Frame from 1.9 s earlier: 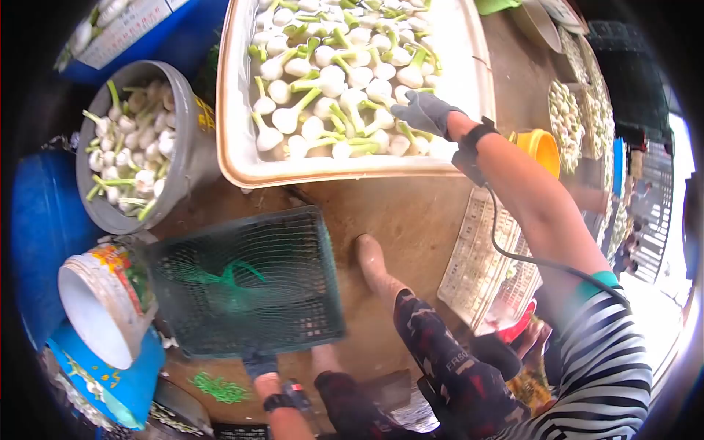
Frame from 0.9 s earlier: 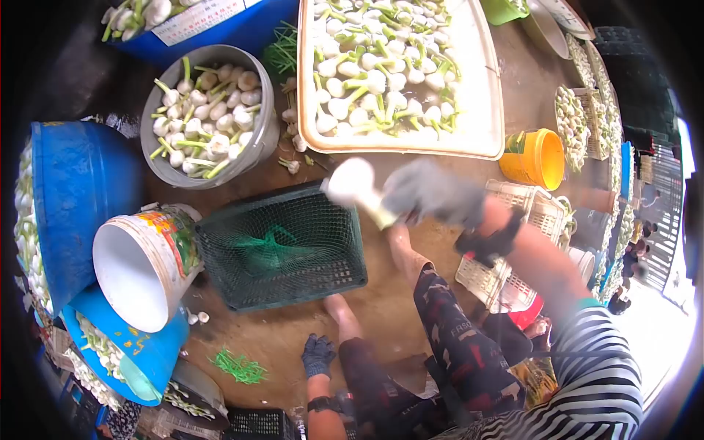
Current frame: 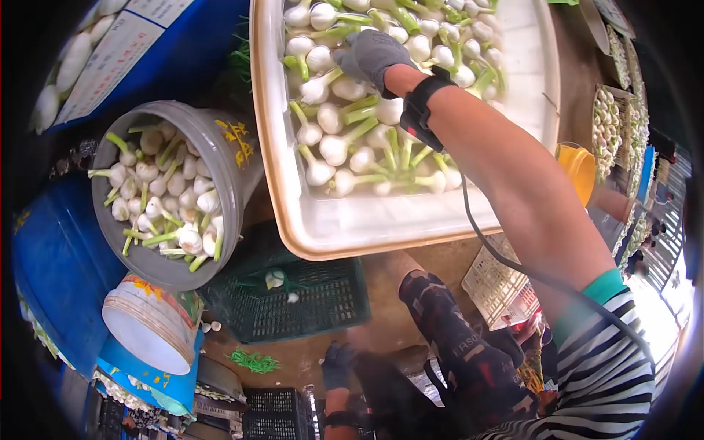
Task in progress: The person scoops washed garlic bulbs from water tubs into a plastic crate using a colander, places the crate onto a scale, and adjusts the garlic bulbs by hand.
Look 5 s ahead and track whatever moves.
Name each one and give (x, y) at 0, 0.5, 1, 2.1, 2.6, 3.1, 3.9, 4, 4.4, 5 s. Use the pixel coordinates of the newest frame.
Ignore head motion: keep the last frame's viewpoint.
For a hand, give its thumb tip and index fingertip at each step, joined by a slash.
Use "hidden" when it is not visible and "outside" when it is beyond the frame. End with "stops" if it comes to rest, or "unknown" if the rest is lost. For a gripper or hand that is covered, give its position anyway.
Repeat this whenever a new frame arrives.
small garlic bulb: (345, 57) (385, 69) hidden hidden hidden hidden hidden hidden hidden hidden
left hand: (336, 352)/(339, 343) (326, 346)/(327, 339) (304, 355)/(307, 351) (332, 331)/(322, 323) (344, 339)/(340, 331) (306, 361)/(305, 355) (279, 330)/(280, 323) (284, 330)/(286, 324) (278, 330)/(272, 324) (195, 418)/(193, 402)
right hand: (342, 55)/(353, 52) (403, 76)/(397, 77) (494, 293)/(496, 288) (594, 146)/(586, 141) (489, 242)/(484, 246) (345, 266)/(363, 248) (354, 296)/(358, 280) (342, 305)/(347, 296) (339, 299)/(347, 290) (301, 338)/(304, 331)

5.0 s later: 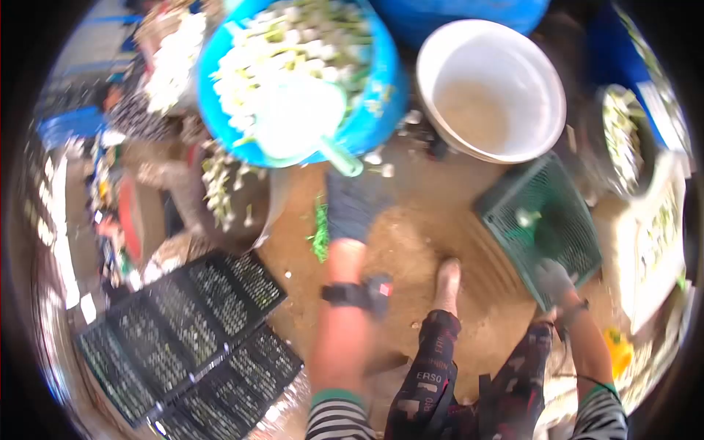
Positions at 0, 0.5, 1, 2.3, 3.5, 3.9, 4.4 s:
dark green plastic crate: (541, 229) (576, 229) stops
mint green colander with handle: (299, 115) (477, 120) (673, 200) (609, 120) (643, 174) (654, 201) (587, 246)
scoop of garlic bulbs: hidden hidden hidden hidden (630, 158) (657, 177) (644, 188)
left hand: (327, 174)/(354, 164) (486, 245)/(476, 243) (642, 273)/(648, 247) (611, 116)/(593, 114) (637, 137)/(625, 136) (666, 184)/(664, 164) (575, 218)/(565, 214)
right hand: (538, 271)/(540, 270) (547, 290)/(549, 261) (656, 221)/(651, 224) (613, 158)/(608, 158) (640, 180)/(637, 185) (649, 230)/(647, 234) (593, 300)/(601, 278)

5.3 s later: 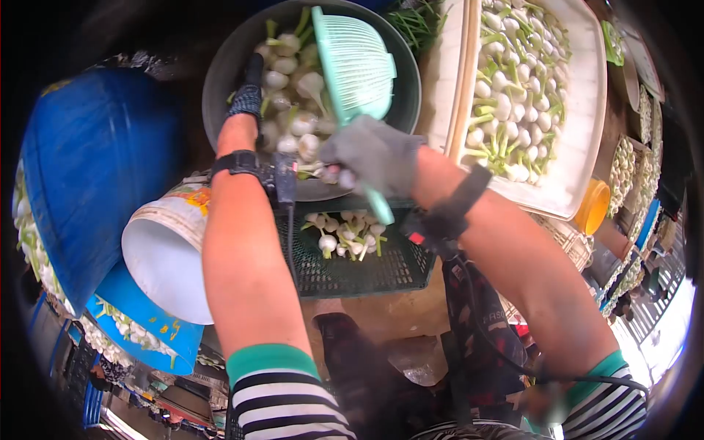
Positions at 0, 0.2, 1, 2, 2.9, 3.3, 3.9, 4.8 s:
mint green colander with handle: (352, 68) (370, 72) (391, 120) (418, 242) (439, 241) (437, 240) (401, 90) (352, 88)
scoop of garlic bulbs: (299, 99) (313, 92) (338, 118) (348, 235) stops
scoop of garlic bulbs: hidden hidden hidden hidden hidden hidden (282, 127) (307, 102)
left hand: (250, 59)/(251, 75) (254, 65)/(253, 78) (293, 79)/(285, 81) (324, 263)/(325, 264) (336, 231)/(329, 231) (334, 242)/(329, 237) (255, 211)/(239, 189) (285, 84)/(285, 82)
right hand: (335, 176)/(341, 178) (342, 173)/(346, 180) (369, 226)/(379, 238) (425, 311)/(421, 298) (433, 318)/(425, 305) (429, 313)/(423, 300) (393, 223)/(400, 225) (343, 174)/(354, 188)

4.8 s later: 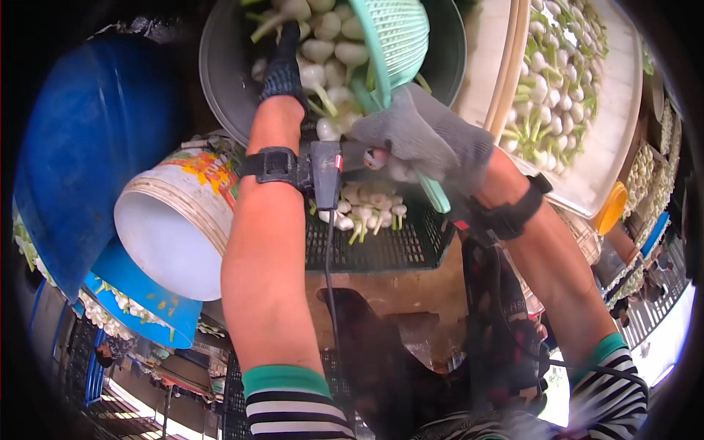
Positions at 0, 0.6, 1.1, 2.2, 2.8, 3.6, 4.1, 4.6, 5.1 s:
mint green colander with handle: (391, 38) (515, 229) (406, 228) (452, 224) (458, 219) (458, 223) (304, 272) (307, 277) (312, 272)
scoop of garlic bulbs: (328, 55) (411, 148) (351, 205) stops
left hand: (301, 35)/(300, 34) (374, 183)/(328, 118) (330, 198)/(339, 197) (356, 229)/(349, 224) (375, 226)/(372, 210) (406, 204)/(404, 194) (331, 267)/(330, 261) (328, 278)/(329, 273) (328, 278)/(329, 274)
right hand: (371, 144)/(385, 162) (419, 326)/(410, 309) (384, 288)/(387, 283) (421, 294)/(421, 291) (429, 286)/(429, 289) (438, 286)/(436, 281) (385, 278)/(376, 265) (426, 197)/(424, 187) (396, 217)/(388, 204)

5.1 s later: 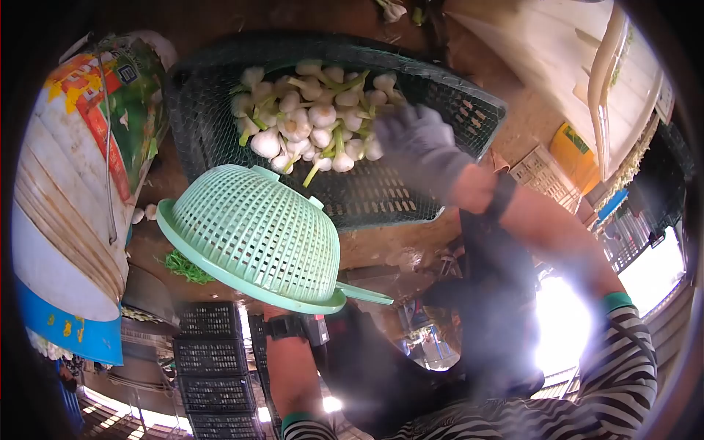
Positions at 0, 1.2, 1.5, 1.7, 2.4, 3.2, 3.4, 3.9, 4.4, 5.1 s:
mint green colander with handle: (253, 238) (634, 183) hidden hidden hidden (513, 181) (556, 192) (640, 111) (606, 54) (682, 172)
scoop of garlic bulbs: hidden hidden hidden hidden hidden (415, 167) (357, 136) stops
left hand: (281, 245)/(280, 238) (640, 175)/(603, 122) unknown
right hand: (395, 143)/(381, 122) (594, 340)/(611, 289) (668, 113)/(663, 105) (633, 53)/(631, 57) (637, 89)/(634, 92) (510, 262)/(520, 235) (535, 276)/(537, 260) (625, 157)/(628, 161) (605, 95)/(607, 103) (660, 229)/(654, 223)

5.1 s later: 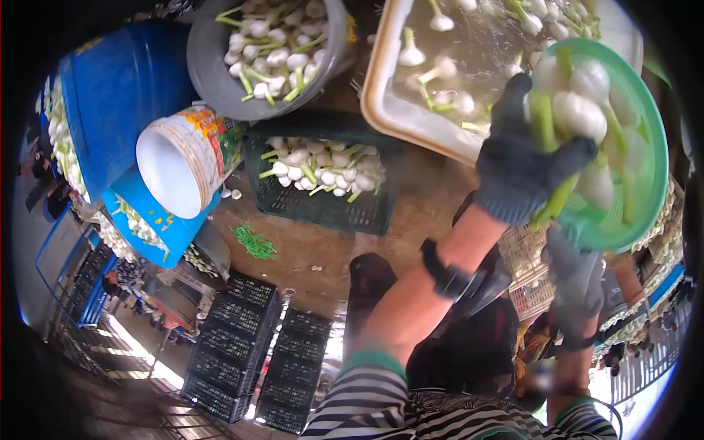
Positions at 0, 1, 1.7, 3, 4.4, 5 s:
mint green colander with handle: (600, 143) (575, 103) (525, 85) (351, 216) (230, 244) (235, 239)
scoop of garlic bulbs: (577, 126) (310, 167) hidden hidden hidden hidden
scoop of garlic bulbs: hidden (473, 97) (488, 83) (328, 153) stops
large garlic bulb with green stem: hidden hidden hidden (302, 165) (302, 165) (262, 155)
left hand: (585, 156)/(523, 85) (391, 118)/(403, 103) (478, 54)/(469, 56) (276, 202)/(286, 196) (245, 262)/(253, 254) (239, 257)/(249, 250)
right hand: (553, 232)/(550, 229) (563, 152)/(567, 159) (529, 138)/(521, 138) (342, 269)/(345, 270) (318, 181)/(328, 169) (262, 174)/(274, 159)

